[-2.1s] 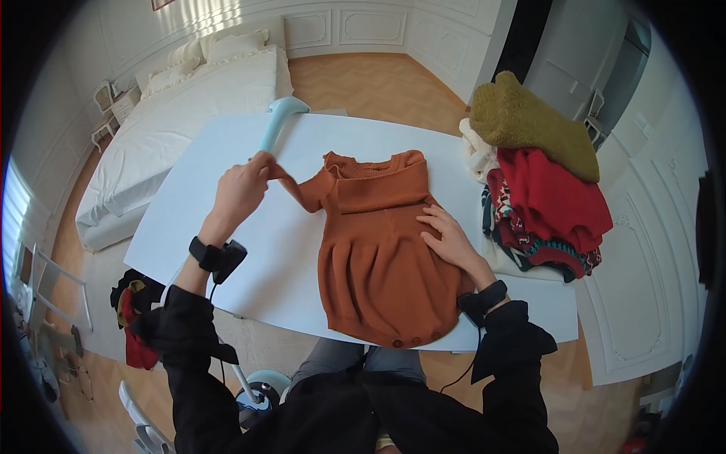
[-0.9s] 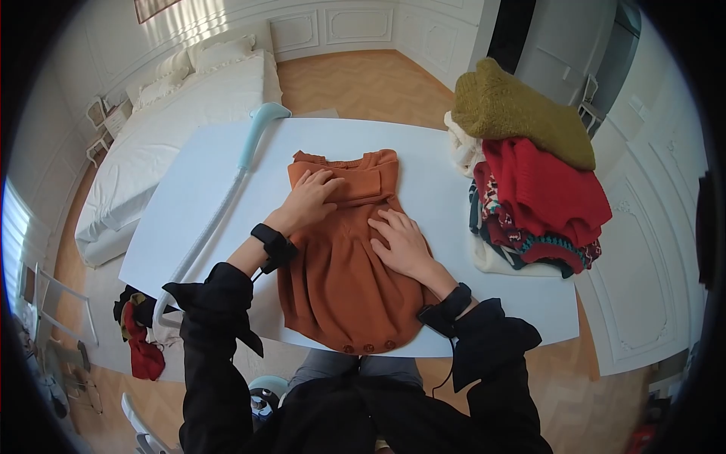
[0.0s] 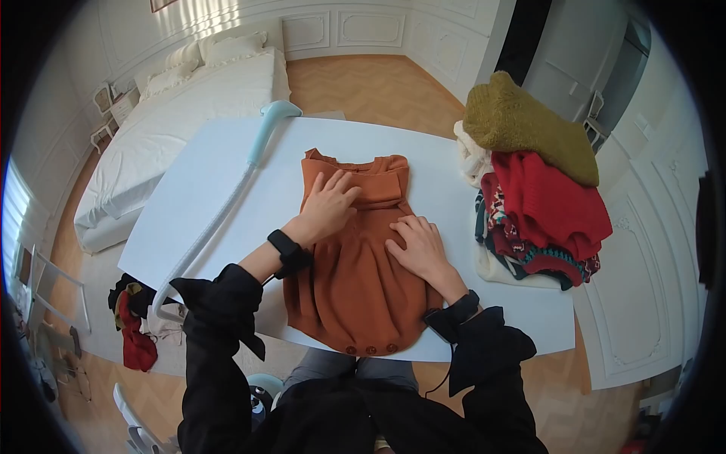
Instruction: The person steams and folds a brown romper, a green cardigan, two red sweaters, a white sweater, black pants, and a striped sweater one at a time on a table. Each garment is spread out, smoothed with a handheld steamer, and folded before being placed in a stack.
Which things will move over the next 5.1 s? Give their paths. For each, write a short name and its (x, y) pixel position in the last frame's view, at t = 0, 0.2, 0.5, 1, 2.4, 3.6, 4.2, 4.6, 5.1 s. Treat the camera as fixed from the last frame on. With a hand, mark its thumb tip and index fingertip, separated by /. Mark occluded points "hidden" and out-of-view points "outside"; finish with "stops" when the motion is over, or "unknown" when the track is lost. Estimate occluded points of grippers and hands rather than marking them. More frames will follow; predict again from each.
brown knit romper: (358, 250) (359, 249) (361, 249) (360, 246) (364, 268) (336, 251) (183, 180) (186, 195) (192, 179)
left hand: (351, 214)/(359, 189) (330, 220)/(337, 190) (331, 196)/(332, 171) (315, 176)/(310, 163) (294, 248)/(291, 229) (289, 253)/(289, 221) (147, 199)/(142, 187) (143, 219)/(121, 193) (185, 207)/(178, 192)
right hand: (390, 241)/(396, 228) (389, 243)/(394, 228) (397, 190)/(404, 193) (387, 178)/(394, 170) (429, 270)/(441, 254) (383, 256)/(387, 220) (208, 145)/(222, 117) (301, 223)/(292, 214) (349, 239)/(341, 235)

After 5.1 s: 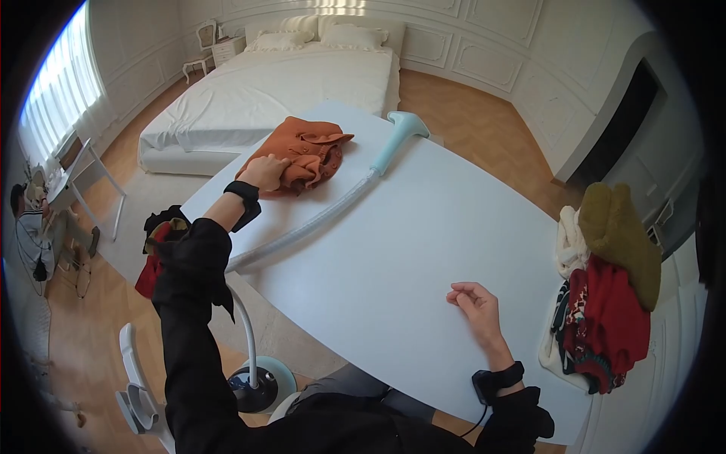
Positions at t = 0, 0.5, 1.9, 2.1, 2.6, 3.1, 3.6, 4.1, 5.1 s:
brown knit romper: (297, 154) (324, 125) (328, 121) (322, 121) stops
olive green cardigan: (622, 236) (622, 236) (622, 236) (622, 236) (622, 236) (624, 237) (592, 244) (491, 277) (515, 206)
left hand: (287, 184)/(284, 166) (320, 152)/(319, 130) (380, 148)/(392, 127) (375, 166)/(392, 150) (435, 268)/(449, 258) (431, 269)/(447, 258) (434, 265)/(447, 252) (461, 249)/(449, 244) (415, 212)/(428, 196)
right hand: (460, 294)/(453, 287) (459, 296)/(452, 291) (463, 294)/(453, 288) (464, 296)/(455, 290) (580, 253)/(590, 232) (610, 235)/(627, 218) (565, 259)/(598, 230) (533, 279)/(544, 259) (601, 284)/(608, 268)

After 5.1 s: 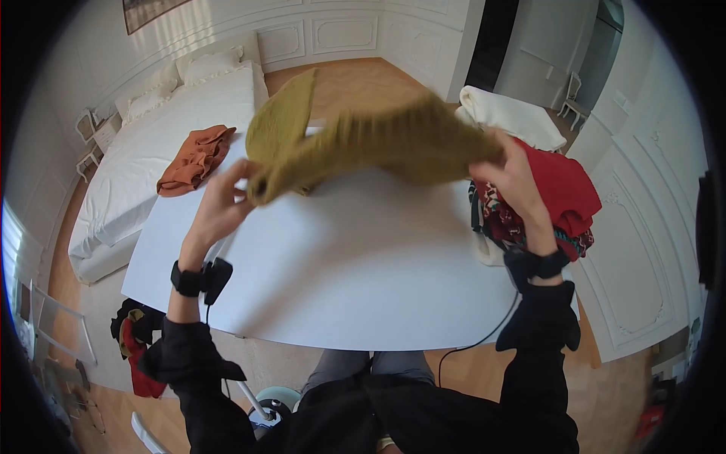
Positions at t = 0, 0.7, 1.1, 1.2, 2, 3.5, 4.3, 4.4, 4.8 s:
olive green cardigan: (369, 142) (356, 229) (359, 229) (359, 228) (361, 233) stops
left hand: (259, 194)/(264, 176) (338, 260)/(345, 214) (326, 260)/(315, 207) (327, 258)/(317, 210) (334, 262)/(329, 227) (287, 170)/(285, 163) (276, 181)/(269, 174) (281, 183)/(274, 179) (289, 163)/(283, 167)
right hand: (475, 161)/(476, 143) (371, 251)/(367, 231) (507, 156)/(518, 144) (539, 164)/(569, 157) (404, 214)/(405, 202) (426, 203)/(423, 198) stops

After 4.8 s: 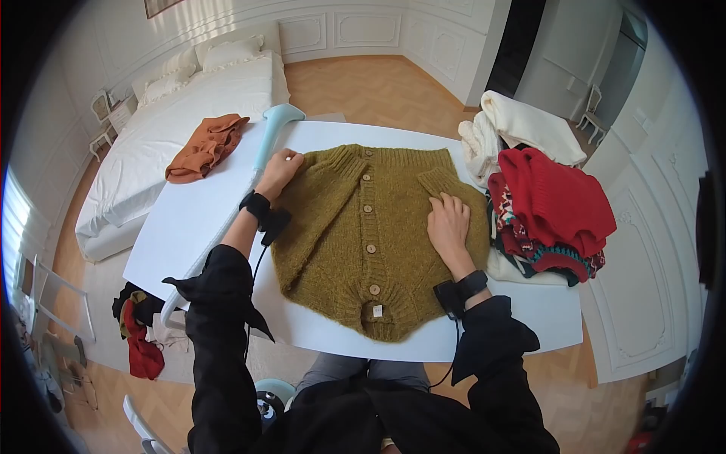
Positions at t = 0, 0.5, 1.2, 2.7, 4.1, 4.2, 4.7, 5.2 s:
olive green cardigan: (371, 236) (368, 235) (365, 230) (361, 228) stops
light blue handheld steamer: (271, 128) (271, 128) (271, 128) (271, 128) (265, 116) (262, 110) (260, 145) (299, 248)
left hand: (300, 157)/(294, 161) (294, 164)/(302, 148) (327, 213)/(328, 186) (221, 226)/(231, 228) (262, 140)/(253, 134) (256, 136)/(248, 128) (229, 207)/(219, 177) (257, 316)/(248, 271)
right hand: (433, 213)/(434, 199) (432, 212)/(432, 197) (538, 176)/(555, 161) (427, 203)/(428, 192) (425, 198)/(424, 190) (425, 198)/(424, 190) (428, 192)/(424, 185) (595, 298)/(616, 248)

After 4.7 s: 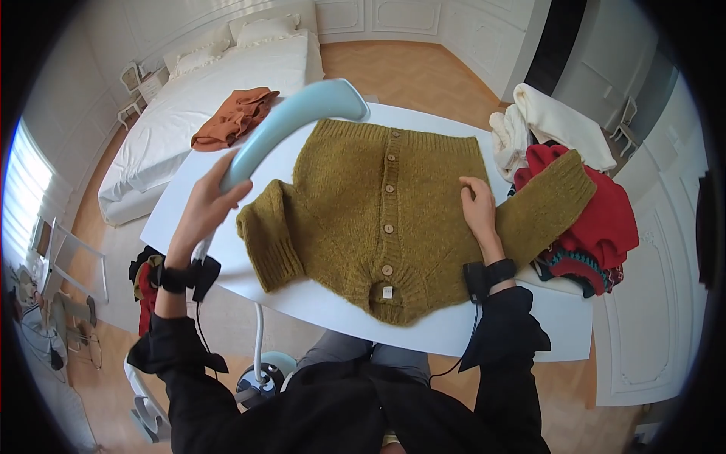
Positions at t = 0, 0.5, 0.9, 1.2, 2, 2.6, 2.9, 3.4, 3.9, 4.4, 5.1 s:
light blue handheld steamer: (289, 119) (324, 238) (328, 209) (333, 182) (327, 148) (326, 148) (322, 150) (319, 156) (312, 163) (314, 164) (329, 153)
left hand: (250, 185)/(241, 152) (270, 304)/(265, 255) (281, 281)/(278, 232) (295, 244)/(290, 199) (304, 193)/(298, 157) (304, 193)/(297, 157) (303, 196)/(296, 159) (299, 204)/(292, 164) (286, 219)/(281, 177) (291, 212)/(286, 172) (310, 197)/(301, 159)
right hand: (466, 188)/(463, 180) (633, 345)/(663, 294) (603, 444)/(591, 418) (605, 441)/(593, 420) (603, 429)/(591, 409) (595, 427)/(577, 393) (603, 423)/(586, 394) (614, 367)/(610, 333) (382, 217)/(382, 189) unknown

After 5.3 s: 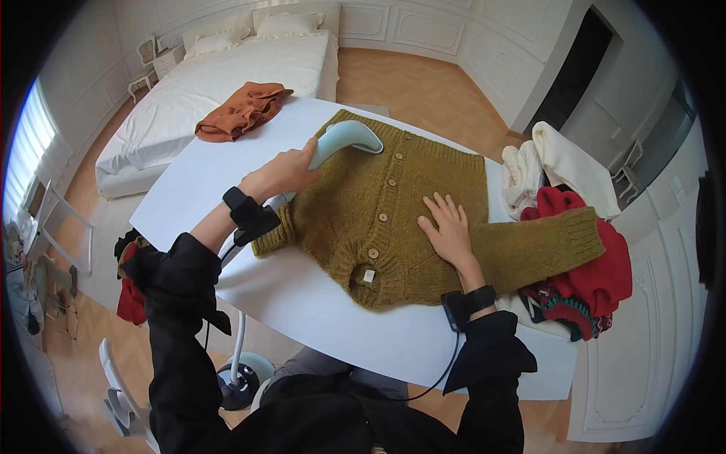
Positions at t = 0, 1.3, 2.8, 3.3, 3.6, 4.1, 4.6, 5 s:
light blue handheld steamer: (337, 138) (321, 162) (431, 204) (459, 178) (463, 167) (457, 164) (394, 212) (382, 244)
left hand: (316, 174)/(311, 140) (279, 207)/(286, 162) (395, 248)/(402, 200) (441, 215)/(440, 174) (449, 200)/(444, 163) (449, 197)/(440, 166) (324, 254)/(351, 198) (296, 278)/(334, 224)

